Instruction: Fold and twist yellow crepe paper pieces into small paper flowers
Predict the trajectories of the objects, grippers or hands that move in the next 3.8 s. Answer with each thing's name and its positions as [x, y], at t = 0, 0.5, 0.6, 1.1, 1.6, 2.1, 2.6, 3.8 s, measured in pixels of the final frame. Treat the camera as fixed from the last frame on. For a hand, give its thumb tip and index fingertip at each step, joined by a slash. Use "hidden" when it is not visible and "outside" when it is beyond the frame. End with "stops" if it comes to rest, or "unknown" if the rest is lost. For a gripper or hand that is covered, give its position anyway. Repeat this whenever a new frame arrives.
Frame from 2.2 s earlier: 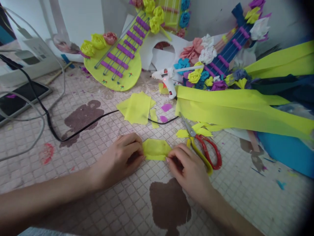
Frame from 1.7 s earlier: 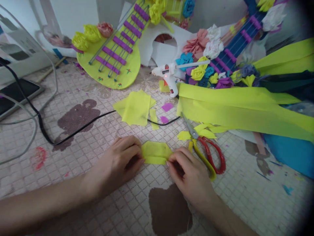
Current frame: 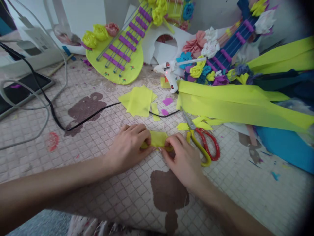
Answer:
small yellow crepe paper piece: [156, 140] [157, 141] [157, 141] [158, 143] [156, 144] [157, 138] [153, 141] [151, 148]
left hand: [152, 145]/[147, 144] [143, 143]/[149, 145] [143, 142]/[149, 146] [145, 139]/[147, 137] [153, 137]/[153, 135] [154, 140]/[150, 138] [131, 144]/[137, 138] [137, 149]/[138, 151]
right hand: [163, 147]/[167, 149] [173, 147]/[168, 149] [173, 148]/[167, 150] [176, 148]/[172, 146] [179, 146]/[176, 141] [161, 163]/[165, 158] [169, 155]/[166, 156] [167, 156]/[162, 158]

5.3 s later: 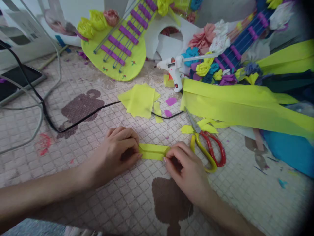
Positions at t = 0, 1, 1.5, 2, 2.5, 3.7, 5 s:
left hand: [138, 152]/[136, 155] [137, 151]/[135, 153] [138, 151]/[139, 152] [139, 152]/[141, 152] [142, 153]/[140, 151] [149, 162]/[154, 156] [140, 150]/[140, 152]
right hand: [168, 158]/[169, 163] [168, 158]/[169, 162] [169, 158]/[169, 159] [167, 158]/[163, 159] [165, 156]/[166, 157] [163, 165]/[162, 161] [168, 153]/[167, 156]

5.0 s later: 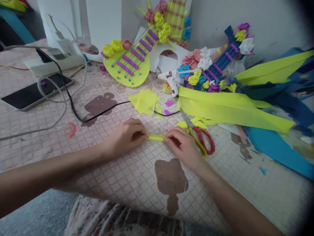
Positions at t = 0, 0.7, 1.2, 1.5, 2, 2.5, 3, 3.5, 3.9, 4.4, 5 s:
left hand: [146, 136]/[145, 138] [141, 133]/[140, 134] [140, 132]/[140, 133] [140, 131]/[142, 133] [141, 132]/[142, 133] [140, 131]/[141, 134] [159, 140]/[158, 132] [160, 139]/[157, 140] [161, 138]/[159, 138] [157, 133]/[157, 135] [160, 141]/[161, 140]
right hand: [167, 139]/[166, 142] [167, 137]/[169, 140] [167, 136]/[168, 137] [167, 136]/[168, 137] [167, 137]/[167, 136] [167, 136]/[166, 137] [170, 138]/[169, 139] [164, 141]/[166, 140] [165, 140]/[167, 143] [177, 129]/[167, 131] [167, 140]/[166, 141]

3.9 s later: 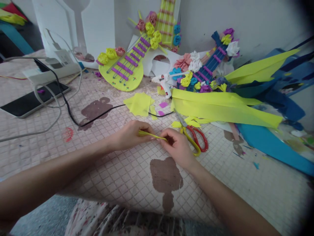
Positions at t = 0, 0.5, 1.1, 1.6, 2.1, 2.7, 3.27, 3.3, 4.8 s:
small yellow crepe paper piece: [153, 136] [156, 135] [155, 140] [155, 136] [157, 137] [160, 141] [156, 138] stops
left hand: [154, 138]/[153, 139] [151, 133]/[151, 136] [153, 141]/[155, 140] [151, 131]/[153, 137] [152, 135]/[153, 135] [157, 140]/[155, 142] [154, 142]/[152, 145] [154, 142]/[152, 145] [151, 134]/[148, 137]
right hand: [159, 140]/[161, 143] [169, 128]/[161, 131] [160, 139]/[160, 141] [165, 136]/[164, 138] [166, 137]/[166, 139] [159, 144]/[161, 144] [161, 141]/[160, 142] [161, 141]/[160, 142] [162, 138]/[162, 139]

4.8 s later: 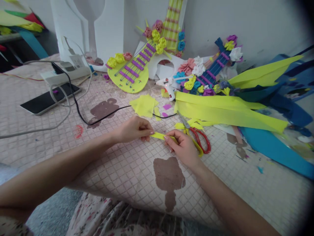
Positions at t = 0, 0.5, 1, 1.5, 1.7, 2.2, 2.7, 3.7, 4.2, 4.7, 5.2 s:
small yellow crepe paper piece: [159, 136] [158, 134] [159, 136] [158, 135] [160, 137] [166, 128] [187, 120] [185, 123] hidden hidden hidden
yellow crepe paper square: [146, 106] [146, 106] [146, 106] [146, 106] [146, 106] [146, 106] [146, 106] [146, 106] [148, 101] [149, 110] [156, 129]
left hand: [155, 134]/[152, 136] [152, 134]/[150, 135] [154, 135]/[153, 134] [153, 137]/[153, 133] [154, 135]/[153, 135] [157, 126]/[154, 129] [186, 119]/[185, 122] [182, 121]/[182, 126] [151, 115]/[154, 115] [152, 120]/[152, 122] [151, 141]/[159, 140]
right hand: [165, 138]/[166, 139] [166, 137]/[166, 139] [166, 137]/[166, 140] [165, 138]/[165, 140] [166, 138]/[166, 141] [192, 130]/[189, 130] [190, 139]/[195, 132] [195, 136]/[200, 128] [192, 134]/[191, 130] [172, 141]/[169, 133] [170, 146]/[168, 147]

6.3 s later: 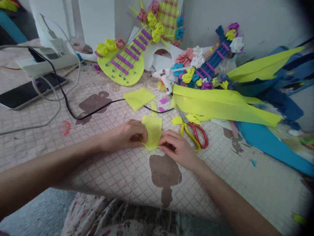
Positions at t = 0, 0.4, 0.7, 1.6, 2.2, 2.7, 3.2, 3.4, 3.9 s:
right hand: [162, 147]/[160, 148] [158, 145]/[159, 146] [159, 144]/[160, 145] [156, 142]/[158, 143] [157, 144]/[159, 144] [157, 143]/[158, 144] stops

